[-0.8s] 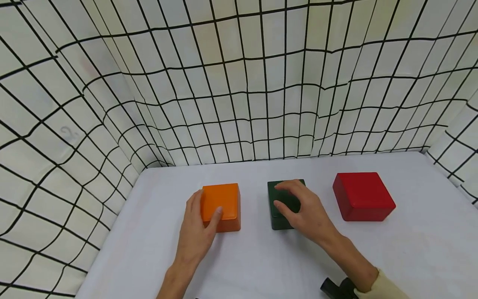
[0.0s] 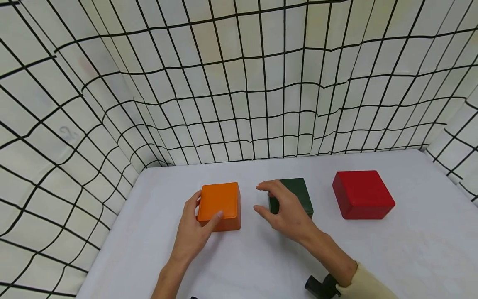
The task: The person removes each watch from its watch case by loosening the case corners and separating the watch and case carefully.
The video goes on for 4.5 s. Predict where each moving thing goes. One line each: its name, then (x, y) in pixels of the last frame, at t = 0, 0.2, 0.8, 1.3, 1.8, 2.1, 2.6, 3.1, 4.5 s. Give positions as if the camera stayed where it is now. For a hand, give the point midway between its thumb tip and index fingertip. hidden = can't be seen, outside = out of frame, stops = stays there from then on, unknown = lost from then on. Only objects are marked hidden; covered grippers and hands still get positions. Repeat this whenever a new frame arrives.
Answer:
right hand: (246, 198) (242, 198) (234, 198) (227, 199) (221, 202) (217, 205) (213, 204) (214, 204) (215, 200)

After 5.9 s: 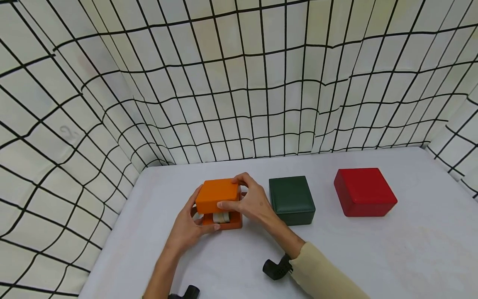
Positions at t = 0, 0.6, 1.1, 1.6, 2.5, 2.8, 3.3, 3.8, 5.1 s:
right hand: (217, 191) (217, 188) (217, 185) (216, 183) (215, 181) (215, 179) (209, 183) (209, 185) (211, 170)

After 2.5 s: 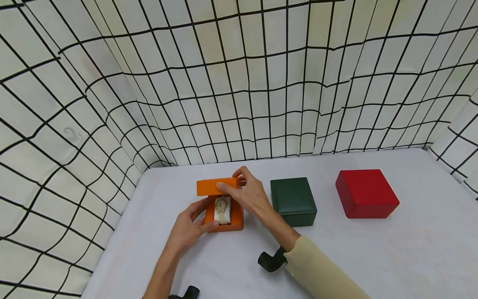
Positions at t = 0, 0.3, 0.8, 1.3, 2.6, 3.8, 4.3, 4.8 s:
right hand: (217, 182) (217, 180) (211, 184) (211, 186) (213, 171) (217, 164) (226, 170) (224, 185)

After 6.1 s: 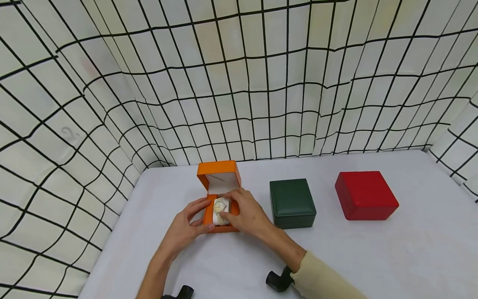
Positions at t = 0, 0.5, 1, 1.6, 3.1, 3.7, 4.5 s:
left hand: (205, 211) (204, 211) (204, 212) (205, 211) (195, 203) (202, 199) (203, 198)
right hand: (213, 205) (211, 207) (212, 208) (209, 208) (206, 202) (206, 202) (202, 208)

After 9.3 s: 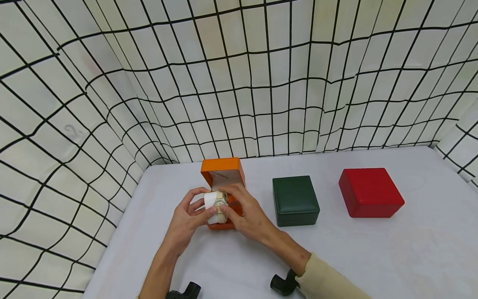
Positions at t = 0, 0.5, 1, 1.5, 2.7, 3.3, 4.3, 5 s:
cream wristwatch: (222, 207) (221, 207) (222, 207) (221, 207) (223, 208) (223, 213) (223, 225) (221, 235)
right hand: (210, 199) (210, 199) (212, 200) (211, 202) (214, 202) (214, 204) (214, 216) (212, 226)

